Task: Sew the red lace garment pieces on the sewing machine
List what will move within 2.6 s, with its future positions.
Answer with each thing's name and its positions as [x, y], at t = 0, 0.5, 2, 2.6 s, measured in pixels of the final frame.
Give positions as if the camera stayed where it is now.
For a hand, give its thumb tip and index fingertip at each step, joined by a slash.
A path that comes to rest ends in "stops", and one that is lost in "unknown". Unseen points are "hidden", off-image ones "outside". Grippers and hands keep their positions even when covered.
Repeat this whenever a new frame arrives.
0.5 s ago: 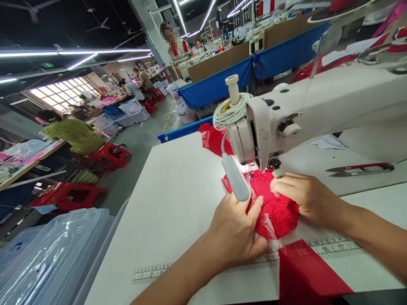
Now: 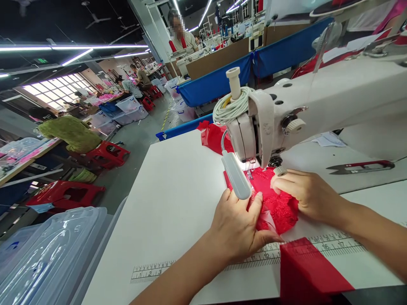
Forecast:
red lace garment piece: [275, 209] [275, 206] [275, 206] [271, 201]
left hand: [288, 244]/[260, 195] [283, 233]/[256, 190] [283, 235]/[259, 196] [256, 208]/[256, 214]
right hand: [284, 188]/[282, 199] [286, 185]/[282, 196] [294, 187]/[272, 190] [283, 202]/[273, 206]

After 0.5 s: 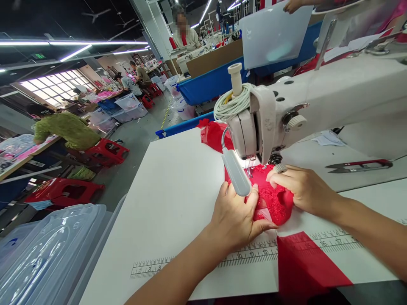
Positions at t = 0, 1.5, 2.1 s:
left hand: [282, 230]/[255, 188] [281, 231]/[258, 194] [255, 206]/[255, 211]
right hand: [285, 183]/[281, 194] [293, 185]/[271, 188] [282, 199]/[272, 203]

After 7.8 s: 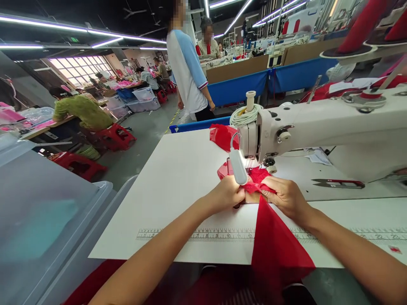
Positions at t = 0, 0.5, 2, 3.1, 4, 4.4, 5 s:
red lace garment piece: [261, 188] [259, 188] [258, 190] [259, 190] [262, 199] [261, 196] [262, 194]
left hand: [242, 191]/[245, 193] [244, 185]/[244, 190] [247, 188]/[239, 194] [248, 186]/[243, 193] [259, 212]/[252, 193] [267, 229]/[254, 192] [265, 218]/[253, 187]
right hand: [259, 186]/[272, 198] [258, 187]/[259, 192] [257, 186]/[269, 200] [257, 193]/[260, 198] [267, 188]/[267, 195] [274, 189]/[270, 195] [274, 187]/[272, 193]

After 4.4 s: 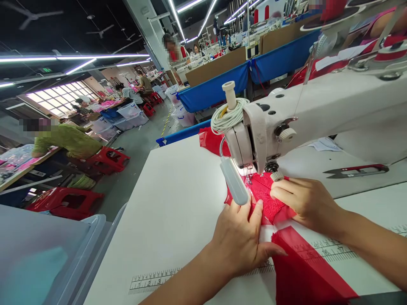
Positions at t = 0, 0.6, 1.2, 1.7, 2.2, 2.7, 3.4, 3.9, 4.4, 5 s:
red lace garment piece: [271, 208] [271, 205] [270, 202] [269, 200] [270, 205] [269, 213] [269, 213] stops
left hand: [290, 261]/[261, 203] [284, 243]/[259, 196] [283, 242]/[257, 195] [279, 234]/[255, 192] [248, 203]/[248, 214] [251, 198]/[257, 198] [254, 207]/[259, 206] [291, 250]/[264, 206] [284, 233]/[258, 199] [286, 231]/[259, 193]
right hand: [285, 196]/[281, 204] [284, 193]/[283, 201] [283, 190]/[273, 194] [263, 199]/[271, 193] [271, 199]/[262, 193] [262, 196]/[261, 202] [275, 192]/[276, 204] [275, 191]/[276, 205] [277, 186]/[275, 199] [274, 189]/[264, 195]

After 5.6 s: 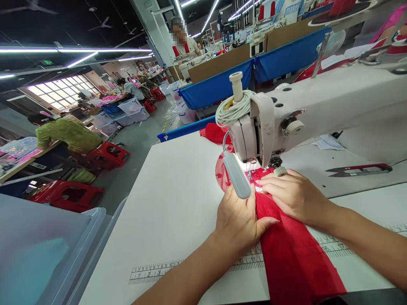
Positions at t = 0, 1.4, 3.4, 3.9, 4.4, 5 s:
red lace garment piece: [271, 208] [271, 211] [271, 251] [281, 245] [283, 244] [291, 244]
left hand: [283, 223]/[258, 188] [246, 199]/[248, 193] [272, 242]/[271, 259] [275, 248]/[287, 249] [267, 249]/[281, 245] [277, 268]/[263, 294]
right hand: [272, 189]/[262, 194] [283, 175]/[274, 179] unknown

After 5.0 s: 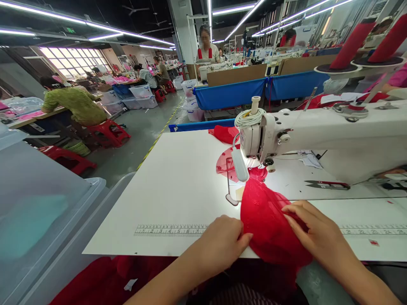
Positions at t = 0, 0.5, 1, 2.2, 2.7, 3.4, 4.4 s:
red lace garment piece: [267, 219] [267, 220] [264, 217] [257, 207] [258, 206] [256, 207] [257, 210]
left hand: [255, 230]/[242, 242] [270, 208]/[256, 211] [248, 206]/[250, 202] [232, 182]/[238, 187] [246, 190]/[244, 199] [233, 188]/[244, 187] [233, 187]/[243, 187]
right hand: [288, 215]/[281, 214] [270, 232]/[266, 238] [271, 194]/[276, 199] [262, 195]/[249, 186] [264, 196]/[248, 186] [266, 194]/[249, 184] [263, 188]/[251, 184]

